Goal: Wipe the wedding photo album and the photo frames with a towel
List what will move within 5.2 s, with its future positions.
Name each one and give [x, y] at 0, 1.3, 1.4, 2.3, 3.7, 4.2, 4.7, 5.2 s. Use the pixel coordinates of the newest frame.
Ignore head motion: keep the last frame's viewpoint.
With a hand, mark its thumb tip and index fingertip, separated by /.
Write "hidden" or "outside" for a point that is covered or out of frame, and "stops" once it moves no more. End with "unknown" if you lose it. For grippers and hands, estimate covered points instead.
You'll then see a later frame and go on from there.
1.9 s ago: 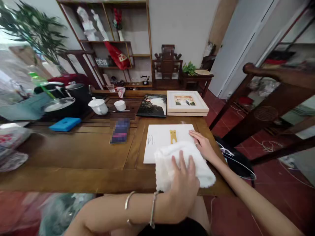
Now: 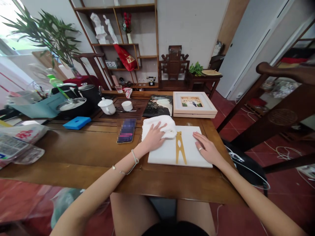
white folded towel: [158, 129] [157, 157] [159, 150] [171, 144] [178, 131] [181, 149] [185, 163] [174, 149]
left hand: [164, 138]/[166, 136] [158, 171]/[163, 170] [159, 165]/[163, 165] [174, 157]/[177, 154] [184, 139]/[185, 138] [189, 161]/[189, 155] [193, 178]/[194, 169] [176, 164]/[179, 162]

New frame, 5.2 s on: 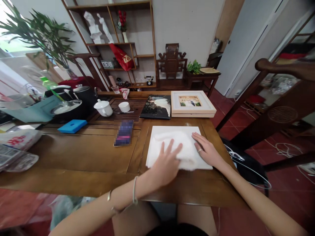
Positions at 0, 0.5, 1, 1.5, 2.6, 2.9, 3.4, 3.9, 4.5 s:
white folded towel: [173, 151] [162, 132] [156, 162] [156, 129] [158, 145] [157, 150] [179, 128] [172, 128] [183, 156]
left hand: [175, 166]/[178, 163] [166, 142]/[170, 139] [157, 180]/[163, 180] [160, 138]/[163, 135] [162, 159]/[165, 156] [159, 166]/[163, 163] [189, 129]/[184, 129] [180, 135]/[180, 134] [192, 170]/[191, 163]

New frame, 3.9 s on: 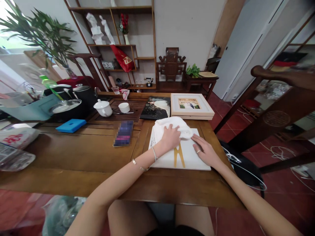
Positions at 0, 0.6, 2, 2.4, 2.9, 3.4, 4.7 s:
white folded towel: [172, 130] [182, 157] [172, 142] [168, 151] [162, 140] [159, 162] [155, 139]
left hand: [180, 137]/[179, 136] [191, 172]/[190, 164] [174, 156]/[178, 153] [172, 165]/[175, 163] [166, 154]/[168, 151] [165, 180]/[168, 178] [159, 151]/[158, 150]

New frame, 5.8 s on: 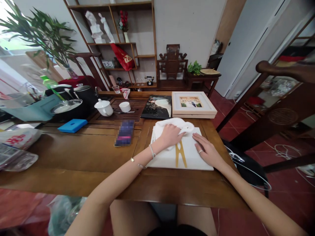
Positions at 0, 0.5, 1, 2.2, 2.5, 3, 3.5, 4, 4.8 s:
white folded towel: [172, 130] [179, 127] [186, 168] [172, 142] [171, 177] [162, 135] [157, 159] [156, 138] [158, 134]
left hand: [185, 132]/[178, 133] [191, 132]/[186, 131] [195, 184]/[193, 176] [178, 157]/[176, 154] [173, 196]/[173, 192] [167, 147]/[165, 145] [159, 176]/[160, 175] [160, 152]/[159, 153] [164, 146]/[164, 145]

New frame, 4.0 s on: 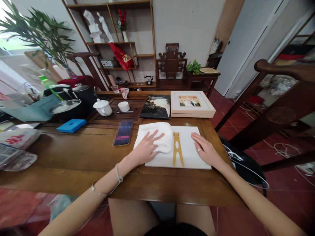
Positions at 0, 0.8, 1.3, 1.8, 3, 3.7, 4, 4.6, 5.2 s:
white folded towel: [154, 138] [156, 133] [157, 152] [163, 136] [179, 162] [185, 171] [178, 143] [173, 136] [184, 128]
left hand: [158, 151]/[157, 152] [162, 145]/[163, 145] [160, 168]/[163, 167] [169, 148]/[170, 148] [187, 178]/[184, 175] [193, 181]/[193, 174] [182, 153]/[184, 150] [182, 140]/[181, 140] [197, 128]/[191, 127]

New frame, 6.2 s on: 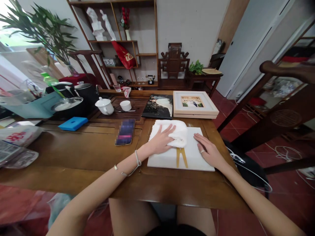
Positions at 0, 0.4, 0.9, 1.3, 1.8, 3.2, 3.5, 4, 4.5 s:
white folded towel: [168, 134] [169, 166] [166, 133] [168, 158] [164, 138] [176, 131] [179, 142] [181, 143] [186, 167]
left hand: [171, 145]/[175, 142] [168, 182]/[178, 179] [168, 144]/[173, 141] [166, 174]/[177, 171] [167, 151]/[171, 149] [180, 141]/[183, 137] [184, 156]/[185, 154] [187, 157]/[190, 150] [196, 185]/[195, 178]

